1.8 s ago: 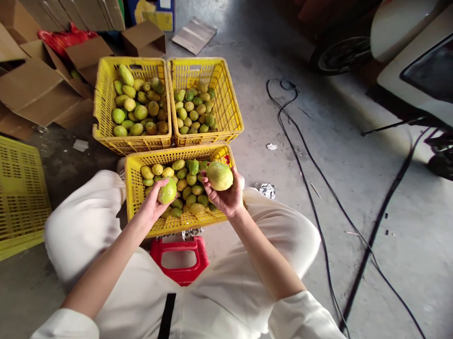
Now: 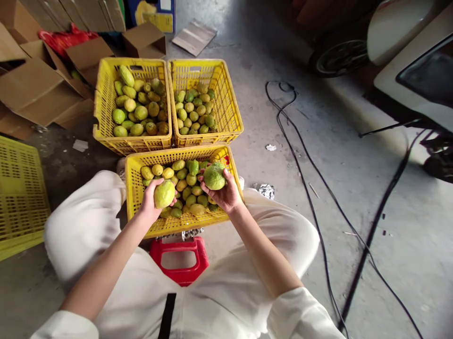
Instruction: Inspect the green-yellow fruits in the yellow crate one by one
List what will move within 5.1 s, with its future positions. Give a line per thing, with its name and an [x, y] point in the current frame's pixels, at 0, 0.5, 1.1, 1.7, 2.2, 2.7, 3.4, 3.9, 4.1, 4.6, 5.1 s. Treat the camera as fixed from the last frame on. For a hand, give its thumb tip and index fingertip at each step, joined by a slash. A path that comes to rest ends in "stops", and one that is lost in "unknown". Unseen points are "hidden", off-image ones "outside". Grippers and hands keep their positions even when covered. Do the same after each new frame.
large round green-yellow fruit: [214, 176] [213, 177] [208, 177] [216, 172] [224, 178] [218, 176] [215, 177] [217, 179] [214, 175] [217, 178] [214, 175]
small mottled yellow-green fruit: [164, 193] [159, 184] [156, 186] [160, 184] [160, 184] [171, 185] [168, 189] [166, 185] [165, 186] [163, 183] [161, 182]
left hand: [163, 179]/[173, 183] [155, 176]/[165, 170] [153, 173]/[162, 174] [159, 177]/[158, 171] [157, 172]/[162, 170] [172, 179]/[174, 175] [169, 179]/[170, 176] [162, 172]/[171, 172] [167, 176]/[168, 171] [158, 172]/[167, 173] [155, 172]/[164, 175]
right hand: [219, 167]/[213, 165] [215, 171]/[208, 164] [217, 174]/[205, 164] [225, 169]/[215, 160] [234, 168]/[217, 166] [228, 170]/[213, 164] [224, 167]/[211, 167] stops

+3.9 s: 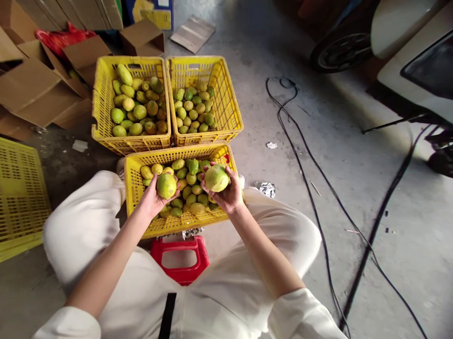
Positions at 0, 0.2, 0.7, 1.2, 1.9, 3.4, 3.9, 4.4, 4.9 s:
large round green-yellow fruit: [217, 178] [213, 174] [216, 178] [214, 174] [215, 178] [142, 112] hidden hidden hidden
small mottled yellow-green fruit: [166, 186] [164, 186] [162, 183] [160, 182] [169, 186] [163, 189] [181, 192] [215, 98] hidden
left hand: [161, 172]/[170, 172] [166, 176]/[167, 171] [157, 172]/[166, 173] [154, 172]/[163, 175] [168, 181]/[166, 170] [158, 178]/[162, 178] [175, 182]/[178, 177] [114, 120]/[136, 105] [90, 148]/[96, 136]
right hand: [224, 166]/[216, 164] [223, 168]/[215, 163] [223, 163]/[214, 165] [222, 166]/[211, 163] [218, 169]/[209, 166] [194, 148]/[183, 142] [196, 200]/[197, 198] [192, 200]/[193, 197] [196, 200]/[197, 197]

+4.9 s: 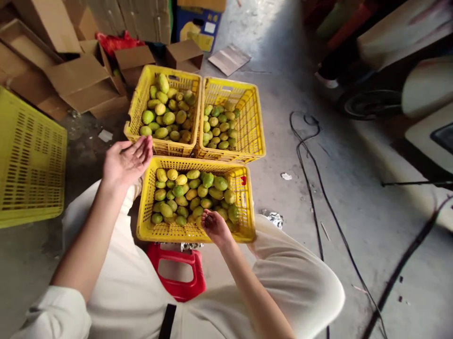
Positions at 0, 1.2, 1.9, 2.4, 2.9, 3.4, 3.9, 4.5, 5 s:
smooth oval yellow fruit: hidden hidden [207, 203] [228, 213] [230, 208] [225, 200] [228, 195] stops
oval light green fruit: hidden hidden hidden [181, 211] [184, 202] [189, 185] [195, 193] [192, 190] [195, 189]
left hand: [131, 142]/[137, 133] [127, 145]/[127, 142] unknown
right hand: [206, 213]/[208, 209] [184, 186]/[180, 179] [205, 208]/[204, 199] [224, 210]/[225, 204] [235, 197]/[231, 197] [225, 189]/[218, 191] [227, 184]/[222, 186] [231, 180]/[222, 181] [229, 179]/[225, 181]

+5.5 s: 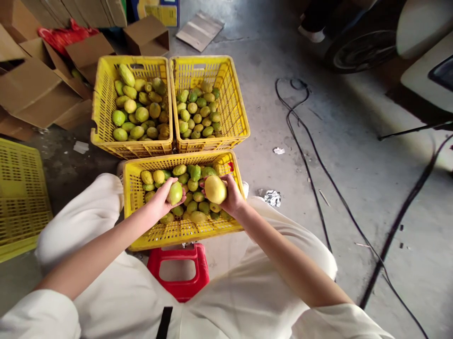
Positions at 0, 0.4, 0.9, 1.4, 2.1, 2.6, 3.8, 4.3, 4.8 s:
left hand: [178, 178]/[178, 181] [183, 181]/[176, 180] [182, 179]/[180, 182] [176, 178]/[179, 181] [180, 179]/[178, 182] [176, 181]/[180, 183] [177, 182]/[180, 183] [189, 183]/[185, 183] [180, 182]/[184, 182]
right hand: [217, 174]/[209, 178] [210, 172]/[209, 175] [215, 172]/[209, 177] [214, 172]/[207, 176] [210, 174]/[206, 177] [210, 172]/[207, 176] [205, 179]/[198, 181] [203, 180]/[201, 177] [210, 176]/[206, 177]

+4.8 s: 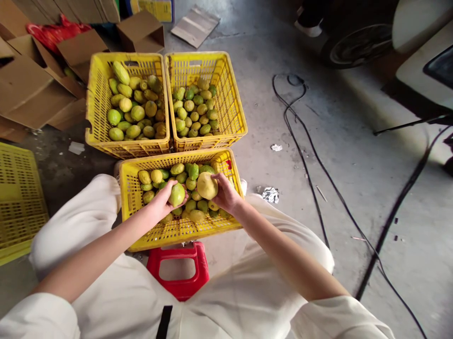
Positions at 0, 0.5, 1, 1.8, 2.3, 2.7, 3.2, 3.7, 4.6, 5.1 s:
left hand: [178, 181]/[182, 182] [180, 182]/[181, 183] [179, 182]/[180, 184] [187, 186]/[182, 184] [177, 184]/[185, 185] [189, 184]/[186, 185] [178, 184]/[188, 187] [188, 187]/[184, 187] [182, 185]/[183, 187] [187, 187]/[178, 185]

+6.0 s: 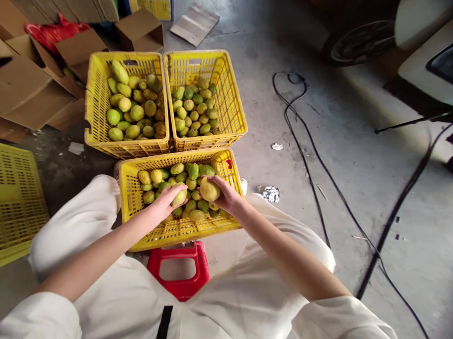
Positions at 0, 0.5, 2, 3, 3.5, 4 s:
smooth oval yellow fruit: [210, 189] [209, 187] [207, 189] [205, 188] [203, 193] [201, 192]
left hand: [187, 186]/[183, 186] [177, 184]/[186, 186] [190, 184]/[189, 183] [187, 181]/[188, 181] stops
right hand: [206, 177]/[204, 177] [204, 177]/[205, 176] [202, 176]/[201, 178] [200, 177]/[199, 179] [199, 179]/[194, 182] [200, 179]/[193, 182]

